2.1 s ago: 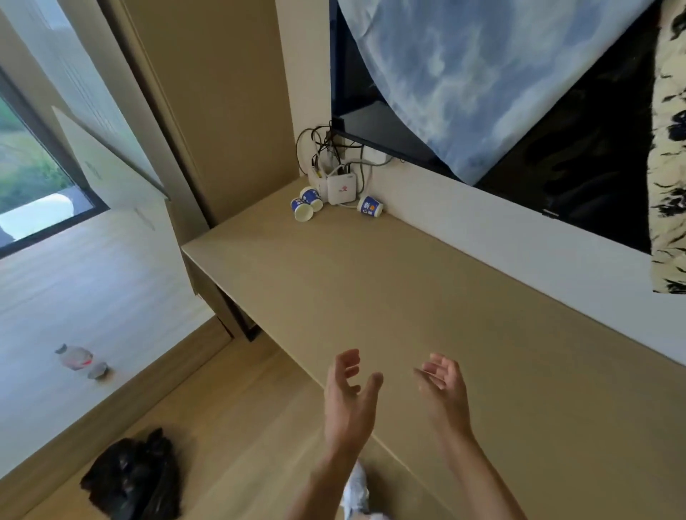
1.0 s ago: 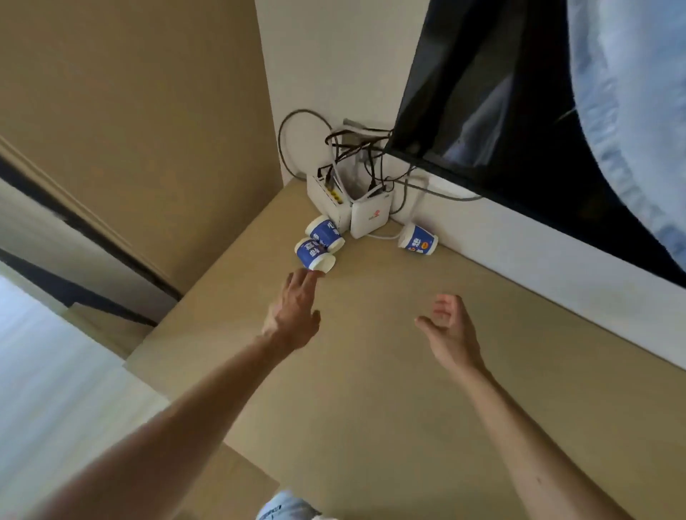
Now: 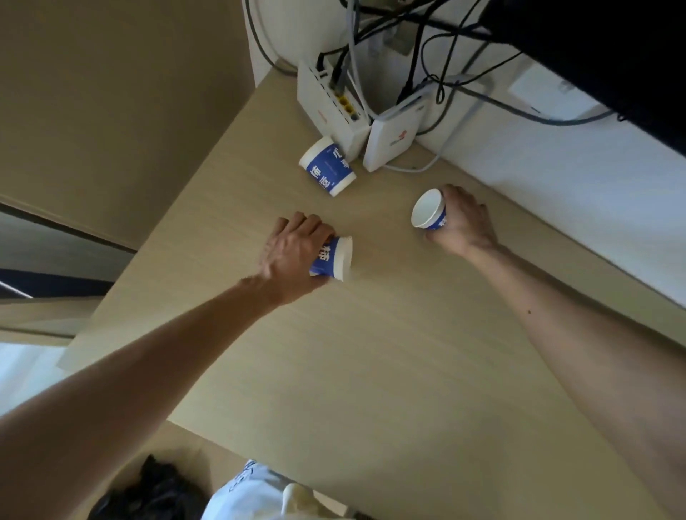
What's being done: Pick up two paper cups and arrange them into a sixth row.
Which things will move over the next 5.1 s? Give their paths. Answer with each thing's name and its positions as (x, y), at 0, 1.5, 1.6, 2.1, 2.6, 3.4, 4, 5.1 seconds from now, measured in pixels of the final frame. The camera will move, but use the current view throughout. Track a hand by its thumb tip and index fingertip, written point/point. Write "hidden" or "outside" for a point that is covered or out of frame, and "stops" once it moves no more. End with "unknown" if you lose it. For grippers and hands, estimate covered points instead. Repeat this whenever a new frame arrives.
blue and white paper cup: (330, 257) outside outside outside outside outside outside outside
blue and white paper cup: (432, 211) outside outside outside outside outside outside outside
left hand: (326, 278)/(326, 237) outside outside outside outside outside outside outside
right hand: (424, 235)/(438, 196) outside outside outside outside outside outside outside

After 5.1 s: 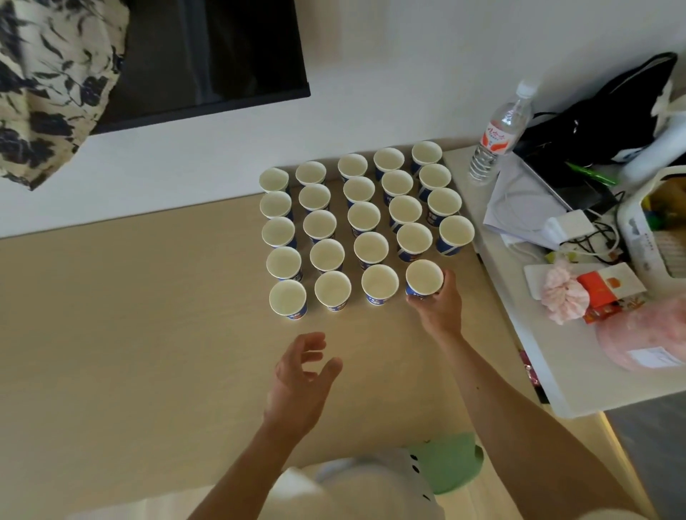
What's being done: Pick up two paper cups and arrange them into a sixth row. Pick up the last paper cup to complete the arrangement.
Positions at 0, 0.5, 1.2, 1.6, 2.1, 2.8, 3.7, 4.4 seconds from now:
left hand: (337, 359)/(326, 340) (329, 366)/(320, 349) (141, 409)/(128, 394) outside outside outside outside outside
right hand: (404, 296)/(431, 275) (410, 303)/(436, 277) (221, 378)/(233, 344) outside outside outside outside outside

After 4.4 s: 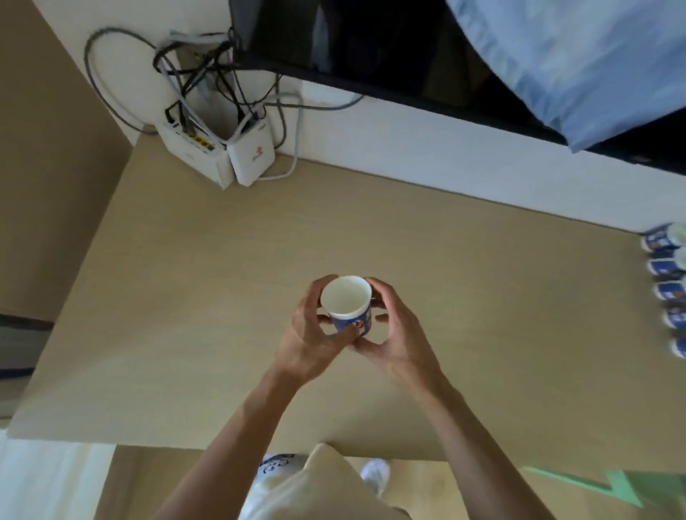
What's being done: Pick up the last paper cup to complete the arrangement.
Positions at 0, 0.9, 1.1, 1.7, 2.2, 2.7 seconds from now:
blue and white paper cup: (348, 306) outside outside outside outside outside
left hand: (358, 327)/(338, 282) outside outside outside outside outside
right hand: (343, 340)/(364, 283) outside outside outside outside outside

